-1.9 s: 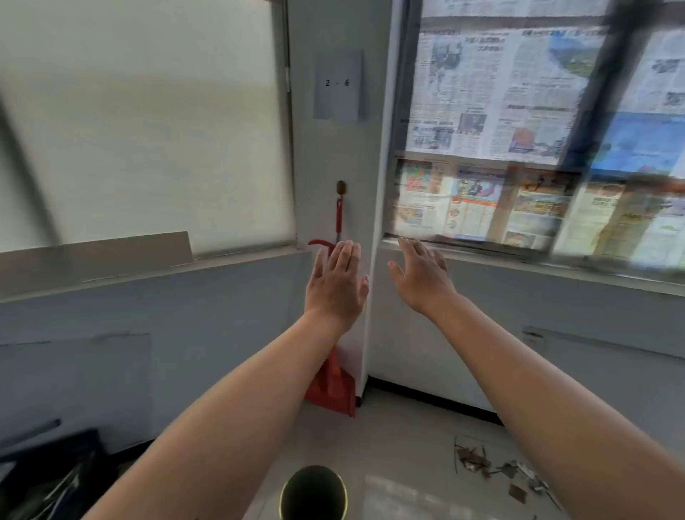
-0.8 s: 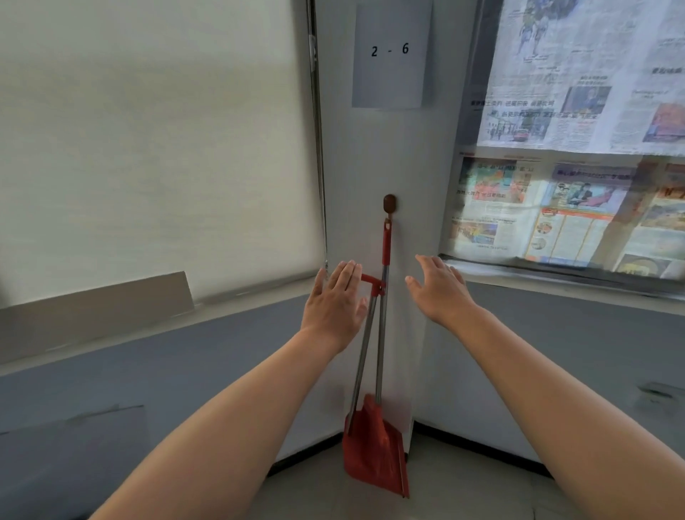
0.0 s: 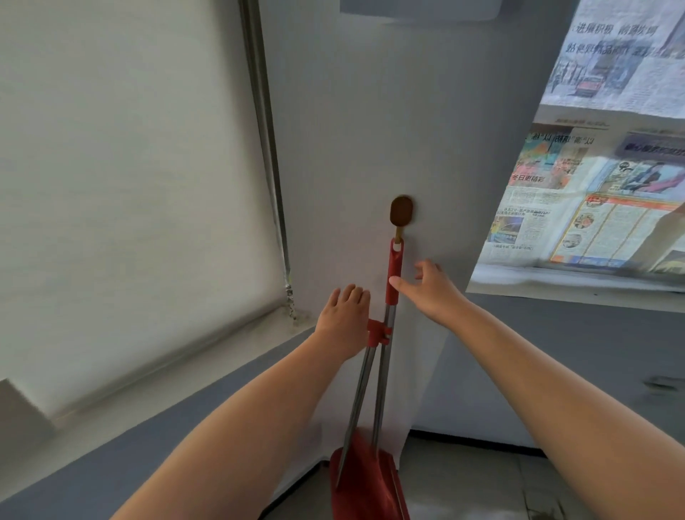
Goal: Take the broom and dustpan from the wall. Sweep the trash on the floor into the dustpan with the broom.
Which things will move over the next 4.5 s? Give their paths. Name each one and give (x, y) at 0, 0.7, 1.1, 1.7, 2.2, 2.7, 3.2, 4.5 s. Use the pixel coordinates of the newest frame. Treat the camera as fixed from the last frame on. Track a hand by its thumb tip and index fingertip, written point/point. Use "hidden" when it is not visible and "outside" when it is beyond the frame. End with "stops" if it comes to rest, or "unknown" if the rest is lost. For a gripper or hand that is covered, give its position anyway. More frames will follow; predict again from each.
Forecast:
red broom with metal handle: (383, 375) (394, 371) (434, 373) (544, 441) outside outside outside outside
red long-handled dustpan: (364, 488) (345, 443) (363, 502) outside outside hidden hidden outside
left hand: (366, 322)/(367, 291) (369, 329)/(365, 326) (408, 362)/(394, 356) (528, 491)/(509, 503) outside outside unknown
right hand: (387, 277)/(411, 265) (376, 270)/(379, 287) (452, 274)/(460, 284) outside outside unknown

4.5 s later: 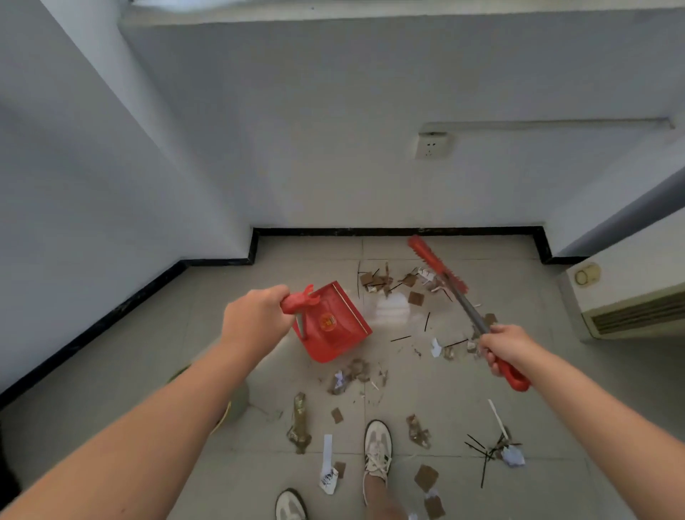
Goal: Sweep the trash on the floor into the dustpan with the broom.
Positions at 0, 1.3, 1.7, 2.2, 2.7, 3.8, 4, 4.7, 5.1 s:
red broom with metal handle: (462, 300) (369, 402) (366, 483) (354, 372) (313, 418) outside outside outside (475, 378)
red long-handled dustpan: (330, 322) (235, 388) (176, 467) (209, 477) outside outside outside outside (334, 466)
pile of paper and cardboard scraps: (385, 359) (329, 392) (296, 467) (360, 437) stops
left hand: (292, 306)/(279, 313) (176, 397)/(159, 415) (121, 456)/(102, 478) (139, 489)/(114, 514) outside outside outside outside (280, 481)/(272, 474)
right hand: (486, 349)/(484, 333) (427, 500)/(416, 455) outside (384, 421)/(381, 413) (363, 504)/(347, 455) outside outside outside (516, 443)/(504, 418)

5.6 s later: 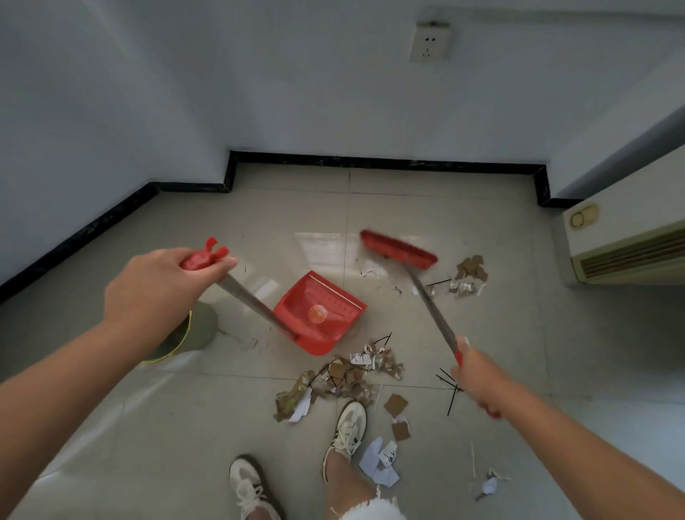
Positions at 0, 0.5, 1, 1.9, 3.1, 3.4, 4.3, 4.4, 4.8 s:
red broom with metal handle: (428, 300) (421, 386) (529, 292) (342, 416) (424, 464) outside outside outside outside
red long-handled dustpan: (318, 313) (250, 310) (327, 302) (238, 258) (380, 324) (303, 304) (345, 459) (344, 449) (322, 409)
pile of paper and cardboard scraps: (340, 377) (334, 383) (352, 381) (267, 389) (355, 417) (283, 442) outside outside (281, 499)
left hand: (241, 255)/(209, 285) (216, 292)/(156, 303) (273, 287)/(228, 290) (206, 217)/(151, 208) (348, 269)/(310, 243) (296, 282)/(259, 256) (330, 398)/(303, 350) (336, 393)/(306, 343) (316, 365)/(295, 320)
right hand: (464, 368)/(458, 350) (498, 498)/(472, 459) (549, 337)/(549, 343) outside/(355, 495) outside outside outside outside outside

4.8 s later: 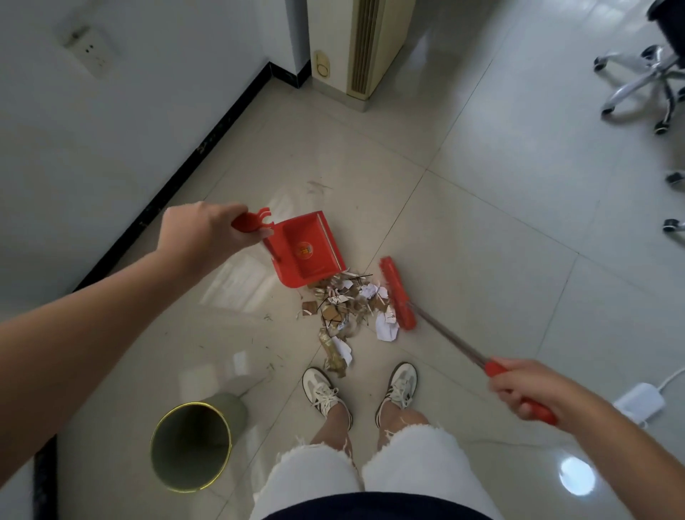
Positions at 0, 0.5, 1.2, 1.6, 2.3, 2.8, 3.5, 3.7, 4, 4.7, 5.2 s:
red broom with metal handle: (439, 326) (479, 379) (363, 338) (384, 316) (428, 210) (351, 280) (313, 317) (337, 286) (370, 270) (360, 280) (390, 249)
red long-handled dustpan: (304, 250) (271, 282) (249, 269) (256, 253) (286, 299) (376, 463) (358, 438) (349, 449) (344, 450) (369, 433) (376, 431)
pile of paper and cardboard scraps: (346, 309) (327, 317) (342, 309) (329, 299) (329, 299) (329, 299) (329, 299) (337, 295) (354, 298) (360, 310) (397, 340)
left hand: (271, 233)/(234, 235) (239, 261)/(206, 262) (214, 252)/(181, 259) (209, 232)/(174, 243) (230, 327)/(207, 380) (356, 513)/outside outside outside (341, 511)/outside (358, 466)/(347, 512) (363, 452)/(346, 497)
right hand: (500, 397)/(486, 379) (495, 446)/(500, 436) (362, 348)/(362, 339) (410, 337)/(423, 323) (504, 230)/(490, 229) (436, 262)/(397, 258) (361, 268)/(347, 271) (387, 224)/(374, 223) (436, 208)/(426, 206) (425, 248)/(412, 250) (459, 229)/(468, 234)

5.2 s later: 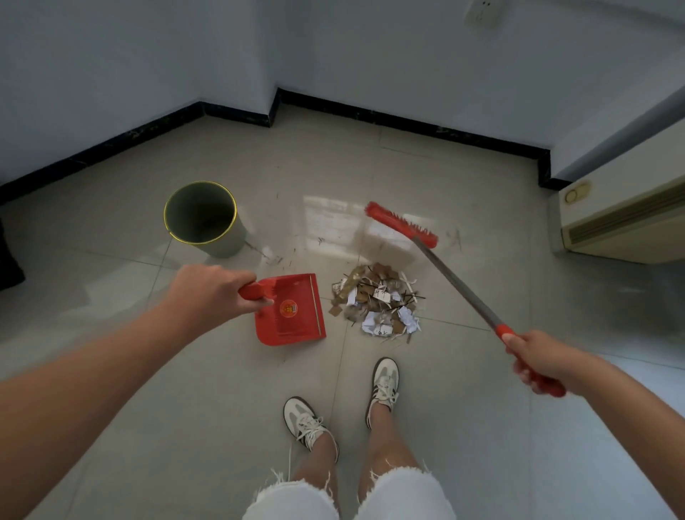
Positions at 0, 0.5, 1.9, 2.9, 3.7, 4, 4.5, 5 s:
red broom with metal handle: (452, 279) (425, 299) (358, 360) (332, 326) (280, 335) (308, 321) (271, 368) (345, 319)
red long-handled dustpan: (289, 309) (297, 306) (222, 327) (209, 337) (203, 345) (204, 350) (206, 353) (215, 361)
pile of paper and cardboard scraps: (377, 300) (371, 298) (238, 338) (208, 338) (173, 356) (203, 352) (198, 359) (214, 361)
left hand: (269, 300)/(228, 298) (276, 287)/(236, 288) (183, 316)/(144, 320) (167, 336)/(122, 344) (168, 342)/(127, 349) (174, 348)/(130, 355) (171, 349)/(128, 357) (138, 357)/(84, 378)
right hand: (509, 336)/(508, 351) (460, 357)/(456, 352) (402, 423)/(398, 421) (383, 385)/(371, 379) (338, 387)/(327, 373) (361, 378)/(353, 374) (330, 416)/(321, 414) (415, 376)/(399, 360)

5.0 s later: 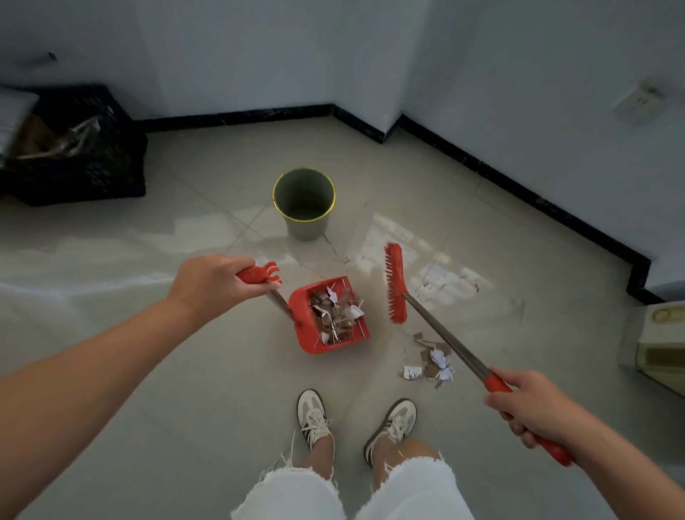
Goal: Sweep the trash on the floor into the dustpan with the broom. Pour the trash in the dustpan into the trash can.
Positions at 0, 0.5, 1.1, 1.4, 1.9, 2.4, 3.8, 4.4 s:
red broom with metal handle: (439, 328) (470, 340) (424, 344) (420, 335) (412, 328) (401, 337) (406, 294) (459, 301)
red long-handled dustpan: (326, 315) (352, 270) (320, 225) (301, 203) (285, 205) (276, 193) (269, 205) (367, 197)
pile of paper and cardboard scraps: (336, 313) (347, 248) (338, 204) (330, 185) (315, 192) (307, 189) (300, 227) (300, 227)
left hand: (277, 285)/(232, 284) (217, 215)/(186, 239) (148, 210)/(167, 243) (140, 229)/(161, 255) (133, 263)/(148, 285) (167, 260)/(174, 270) (201, 337)/(201, 353) (197, 235)/(223, 264)
right hand: (494, 404)/(479, 384) (509, 395)/(501, 386) (471, 385)/(474, 382) (467, 381)/(463, 374) (461, 372)/(458, 363) (451, 376)/(449, 366) (454, 323)/(460, 323) (504, 347)/(501, 339)

